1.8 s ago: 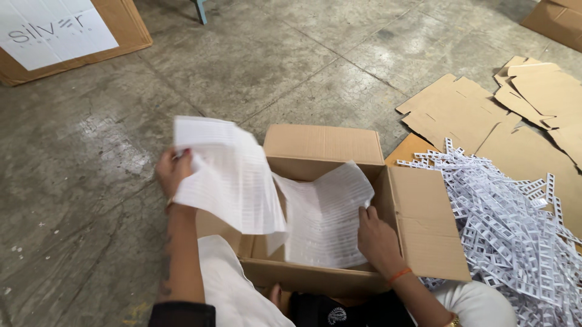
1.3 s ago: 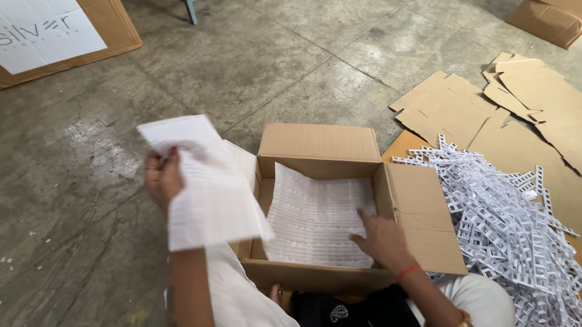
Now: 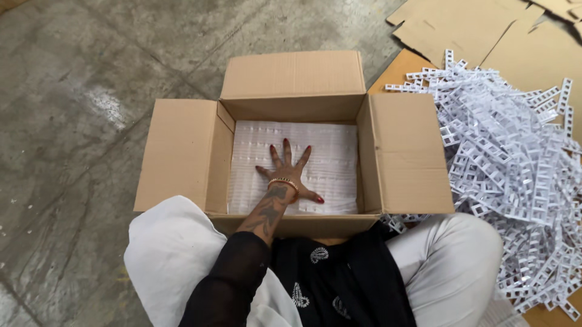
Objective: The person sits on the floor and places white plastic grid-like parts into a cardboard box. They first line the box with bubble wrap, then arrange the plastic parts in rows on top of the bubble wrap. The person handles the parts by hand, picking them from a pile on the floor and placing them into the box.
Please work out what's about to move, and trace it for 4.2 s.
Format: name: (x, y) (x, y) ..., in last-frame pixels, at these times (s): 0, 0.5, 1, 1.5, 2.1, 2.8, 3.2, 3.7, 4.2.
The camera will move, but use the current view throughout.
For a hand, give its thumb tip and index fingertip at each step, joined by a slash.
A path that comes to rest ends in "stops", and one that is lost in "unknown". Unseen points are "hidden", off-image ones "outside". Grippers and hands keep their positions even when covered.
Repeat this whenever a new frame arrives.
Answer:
bunch of white plastic grid strips: hidden hidden hidden hidden hidden outside outside outside (549, 230)
left hand: (322, 204)/(309, 146) (296, 203)/(284, 143) (288, 208)/(276, 147) (322, 214)/(312, 174) (248, 252)/(242, 231) (577, 215)/(515, 153) outside/(538, 162) (564, 222)/(548, 184) (558, 302)/(531, 202)
right hand: (423, 234)/(440, 209) (332, 205)/(322, 157) (327, 202)/(316, 153) (483, 184)/(574, 153) (524, 175)/(580, 146) (559, 179)/outside (568, 178)/outside outside (540, 231)/(563, 215)

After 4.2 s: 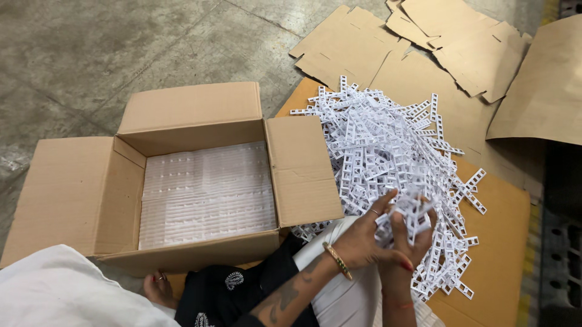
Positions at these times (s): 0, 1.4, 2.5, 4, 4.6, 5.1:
bunch of white plastic grid strips: (406, 213) (421, 242) (218, 170) (227, 190) (228, 190) (285, 210)
left hand: (414, 275)/(396, 193) (379, 306)/(349, 257) (211, 176)/(222, 169) (226, 194)/(217, 178) (248, 195)/(242, 184) (315, 223)/(294, 193)
right hand: (399, 215)/(417, 200) (421, 221)/(437, 216) (215, 174)/(220, 160) (251, 185)/(234, 176) (264, 198)/(251, 185) (281, 225)/(300, 191)

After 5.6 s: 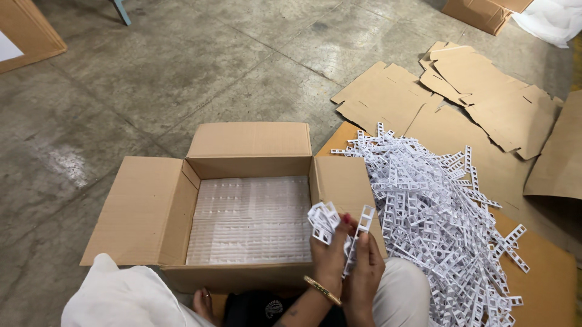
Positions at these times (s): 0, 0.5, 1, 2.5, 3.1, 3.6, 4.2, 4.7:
bunch of white plastic grid strips: (327, 223) (305, 223) (284, 238) hidden (310, 240) (249, 243) (263, 236) (261, 197)
left hand: (349, 222)/(346, 223) (321, 222)/(321, 223) (294, 220)/(292, 221) unknown
right hand: (361, 236)/(351, 223) (325, 240)/(326, 226) (437, 236)/(443, 234) outside (316, 284)/(326, 237) (269, 265)/(273, 233) (281, 246)/(284, 242) (295, 202)/(293, 203)

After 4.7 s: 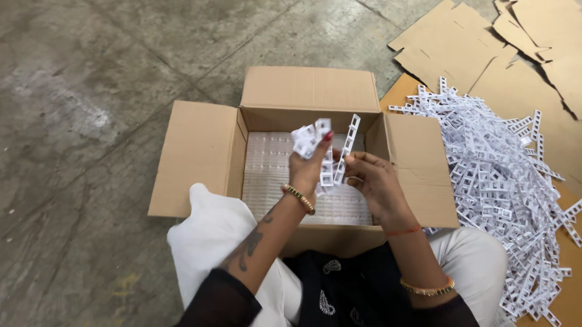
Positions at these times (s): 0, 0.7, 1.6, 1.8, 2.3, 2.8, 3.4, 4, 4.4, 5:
bunch of white plastic grid strips: (315, 150) (282, 138) (284, 141) (285, 143) (293, 143) (295, 148) (296, 152) (296, 152) (299, 157) (299, 157)
white plastic grid strip: hidden hidden hidden hidden hidden (312, 150) (344, 159) (341, 156) (347, 155) (344, 151)
left hand: (330, 140)/(327, 143) (285, 114)/(286, 119) (289, 120)/(289, 126) (291, 121)/(293, 127) (304, 136)/(302, 134) (315, 145)/(309, 145) (302, 136)/(303, 142) (302, 134)/(304, 141) (304, 140)/(304, 143) (310, 149)/(306, 145)
right hand: (353, 158)/(350, 159) (351, 162)/(355, 160) (352, 164)/(352, 167) (350, 165)/(353, 166) (320, 154)/(321, 154) (313, 163)/(316, 159) (346, 165)/(348, 164) (345, 170)/(348, 171) (341, 163)/(347, 166) (313, 167)/(318, 159)

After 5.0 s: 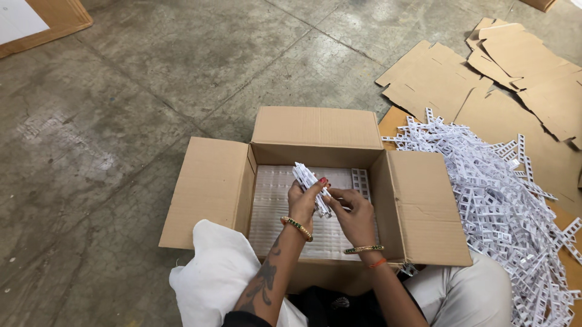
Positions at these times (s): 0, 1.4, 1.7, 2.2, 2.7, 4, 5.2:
bunch of white plastic grid strips: (312, 189) (311, 185) (314, 186) (312, 186) (315, 193) (321, 181) (315, 186)
left hand: (322, 181)/(317, 177) (320, 174)/(315, 174) (323, 176)/(316, 174) (321, 181)/(312, 177) (323, 187)/(320, 184) (324, 180)/(315, 179) (307, 179)/(301, 176)
right hand: (327, 198)/(330, 190) (349, 193)/(352, 191) (349, 191)/(351, 188) (329, 199)/(330, 194) (328, 202)/(330, 201) (341, 193)/(344, 189) (409, 229)/(425, 206)

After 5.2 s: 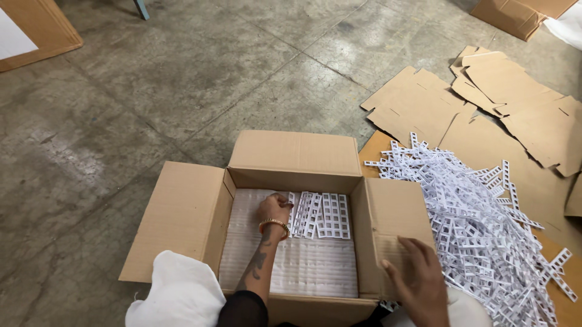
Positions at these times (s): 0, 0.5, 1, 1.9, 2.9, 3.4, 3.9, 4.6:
bunch of white plastic grid strips: (298, 213) (300, 211) (297, 212) (302, 209) (299, 201) (298, 209) (298, 208) (293, 213)
left hand: (290, 205)/(285, 202) (308, 214)/(299, 215) (292, 210)/(291, 210) (313, 213)/(304, 213) (306, 210)/(305, 210) (304, 215)/(294, 209) (300, 214)/(294, 211) (272, 210)/(270, 208)
right hand: (386, 263)/(402, 239) (388, 263)/(398, 248) stops

